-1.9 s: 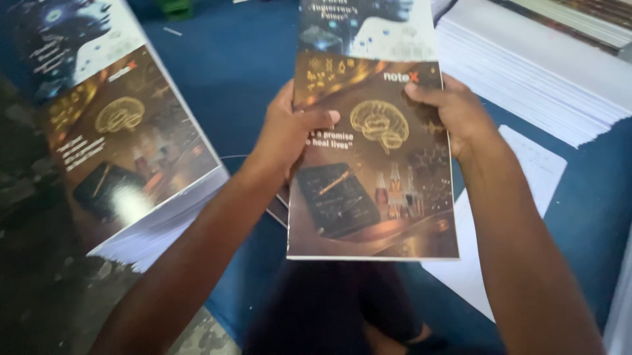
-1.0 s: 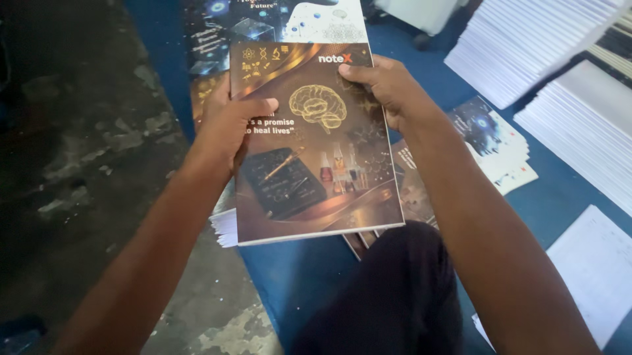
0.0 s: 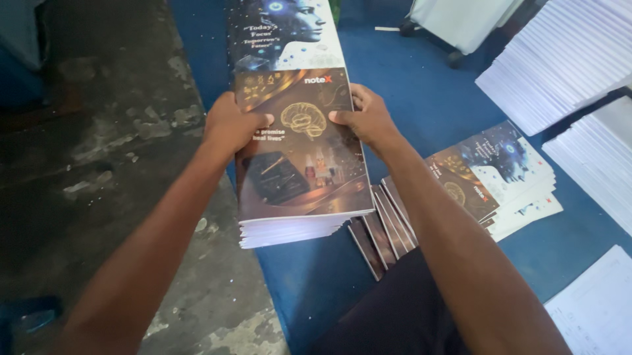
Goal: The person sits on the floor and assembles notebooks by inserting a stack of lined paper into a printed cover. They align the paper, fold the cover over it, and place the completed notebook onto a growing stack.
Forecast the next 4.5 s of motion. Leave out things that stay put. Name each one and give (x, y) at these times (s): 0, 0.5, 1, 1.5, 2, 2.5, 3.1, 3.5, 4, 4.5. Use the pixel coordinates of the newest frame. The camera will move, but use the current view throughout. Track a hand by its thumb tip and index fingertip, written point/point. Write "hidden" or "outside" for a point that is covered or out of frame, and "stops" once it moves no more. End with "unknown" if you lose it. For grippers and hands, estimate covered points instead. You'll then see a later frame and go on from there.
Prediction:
folded white index sheet: (597, 306) (597, 306) (597, 306) (597, 306) (597, 306) (597, 306) (597, 306) (597, 306) (597, 306) (614, 336)
left hand: (268, 119)/(252, 107) (262, 121)/(235, 104) (260, 126)/(216, 93) (267, 125)/(248, 93) (346, 92)/(351, 65) (497, 138)/(507, 116) (598, 238)/(603, 230) (593, 303)/(607, 280) (561, 328)/(576, 309) (511, 354)/(544, 332)
right hand: (334, 116)/(336, 89) (325, 116)/(328, 87) (324, 118)/(340, 85) (335, 116)/(341, 98) (439, 111)/(444, 106) (541, 157)/(534, 153) outside/(621, 237) outside outside outside

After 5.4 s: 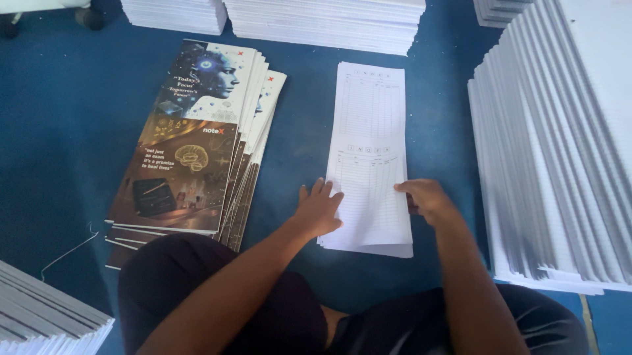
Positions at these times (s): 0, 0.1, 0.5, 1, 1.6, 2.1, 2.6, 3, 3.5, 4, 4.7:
left hand: (340, 225)/(340, 193) (351, 222)/(348, 192) (387, 219)/(365, 193) (357, 196)/(353, 202) (358, 193)/(355, 199) (364, 198)/(352, 204) (355, 177)/(341, 192) (334, 159)/(329, 168) (292, 156)/(284, 160) (280, 186)/(276, 181) (282, 193)/(279, 189)
right hand: (396, 186)/(398, 189) (393, 186)/(395, 189) (381, 173)/(381, 185) (387, 180)/(385, 188) (393, 171)/(403, 169) (382, 173)/(387, 183) (385, 186)/(386, 190) (399, 182)/(398, 186) (422, 177)/(424, 179) (436, 186)/(444, 186) (437, 186)/(443, 189)

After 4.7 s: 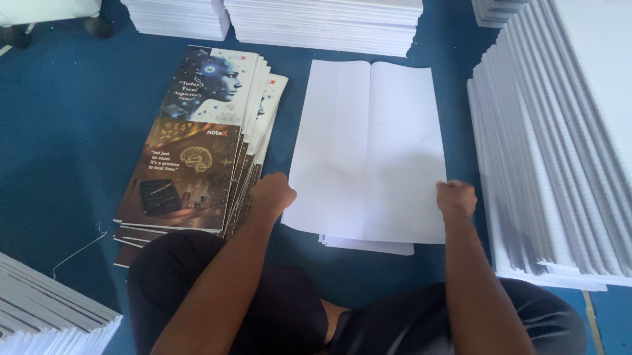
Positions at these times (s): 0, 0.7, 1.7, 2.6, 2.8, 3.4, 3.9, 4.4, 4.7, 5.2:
bundle of lined paper: (600, 84) (600, 84) (600, 84) (628, 109) outside (617, 98) (604, 104) (582, 120) (584, 116) (545, 114)
left hand: (285, 193)/(282, 190) (294, 187)/(281, 179) (328, 172)/(325, 176) (374, 187)/(373, 191) (422, 186)/(419, 191) (592, 189)/(566, 188) (569, 190)/(561, 194) (505, 185)/(501, 187) (497, 185)/(493, 188) (452, 188)/(451, 191)
right hand: (438, 185)/(445, 188) (437, 186)/(450, 184) (549, 122)/(564, 107) (602, 157)/(626, 142) (607, 149)/outside (545, 115)/(582, 111) (568, 114)/(597, 114) (590, 135)/outside (618, 124)/(631, 132) (585, 109)/(601, 100)

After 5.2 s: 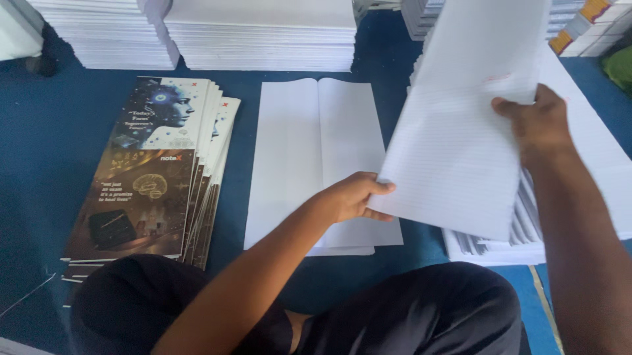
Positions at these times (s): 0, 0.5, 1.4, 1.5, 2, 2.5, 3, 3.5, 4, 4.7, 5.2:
folded white index sheet: (321, 158) (321, 158) (304, 161) (304, 161) (301, 163) (291, 158) (305, 166) (338, 165) (342, 165) (337, 164) (325, 159)
bundle of lined paper: (466, 110) (382, 132) (362, 154) (361, 154) (359, 155) (347, 158) (350, 160) (378, 149) (380, 151) (376, 156) hidden
left hand: (396, 184)/(399, 187) (290, 198)/(280, 205) (275, 210)/(249, 196) (278, 212)/(249, 194) (260, 194)/(256, 183) (270, 186)/(269, 174) (301, 197)/(306, 179) (322, 193)/(319, 190) (313, 208)/(310, 195) (307, 194)/(294, 183) (285, 170)/(294, 175)
right hand: (496, 104)/(509, 95) (400, 134)/(404, 119) (378, 153)/(381, 142) (378, 153)/(382, 140) (377, 156)/(381, 144) (365, 155)/(368, 142) (366, 159)/(372, 147) (371, 159)/(375, 153) (367, 162)/(364, 162) (366, 165)/(367, 159) (352, 159)/(351, 157)

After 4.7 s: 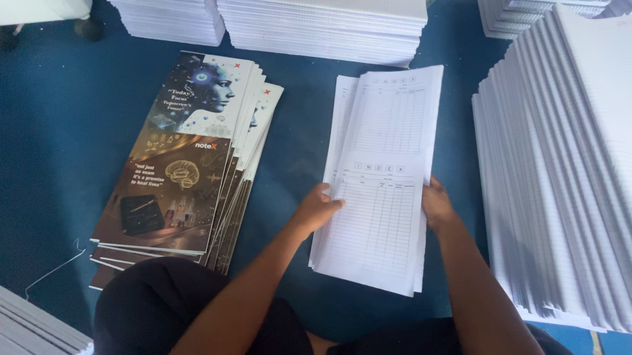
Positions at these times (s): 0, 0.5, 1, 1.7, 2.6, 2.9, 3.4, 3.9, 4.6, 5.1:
folded white index sheet: (381, 176) (370, 169) (362, 171) (363, 169) (362, 169) (363, 169) (359, 170) (359, 168) (355, 169) (354, 162)
left hand: (342, 202)/(328, 187) (323, 174)/(330, 178) (316, 168)/(331, 169) (312, 169)/(330, 171) (312, 169)/(327, 172) (316, 167)/(331, 171) (323, 170)/(332, 174) (329, 173)/(335, 178) (333, 177)/(334, 176) (331, 172)/(333, 165)
right hand: (412, 179)/(412, 172) (399, 172)/(396, 168) (393, 180)/(391, 168) (392, 183)/(388, 168) (389, 181)/(383, 169) (386, 177)/(383, 170) (384, 176)/(380, 169) (383, 179)/(380, 166) (381, 177)/(379, 167) (394, 168)/(372, 173)

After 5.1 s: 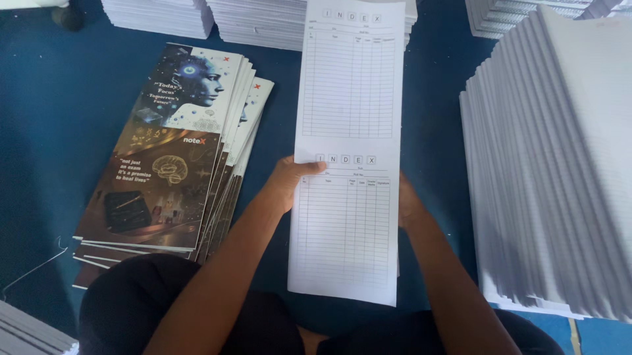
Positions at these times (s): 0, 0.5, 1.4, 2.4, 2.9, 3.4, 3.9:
folded white index sheet: (348, 156) (349, 160) (351, 163) (358, 174) (354, 183) (356, 182) (354, 177)
left hand: (325, 165)/(326, 158) (328, 166)/(330, 158) (329, 169)/(331, 162) (330, 198)/(330, 197) (326, 202)/(324, 204) (330, 203)/(328, 203) (325, 200)/(316, 205)
right hand: (387, 162)/(366, 167) (414, 154)/(373, 162) (375, 166)/(379, 157) (380, 170)/(384, 162) (368, 189)/(370, 187) (372, 185)/(376, 181) (374, 181)/(379, 174)

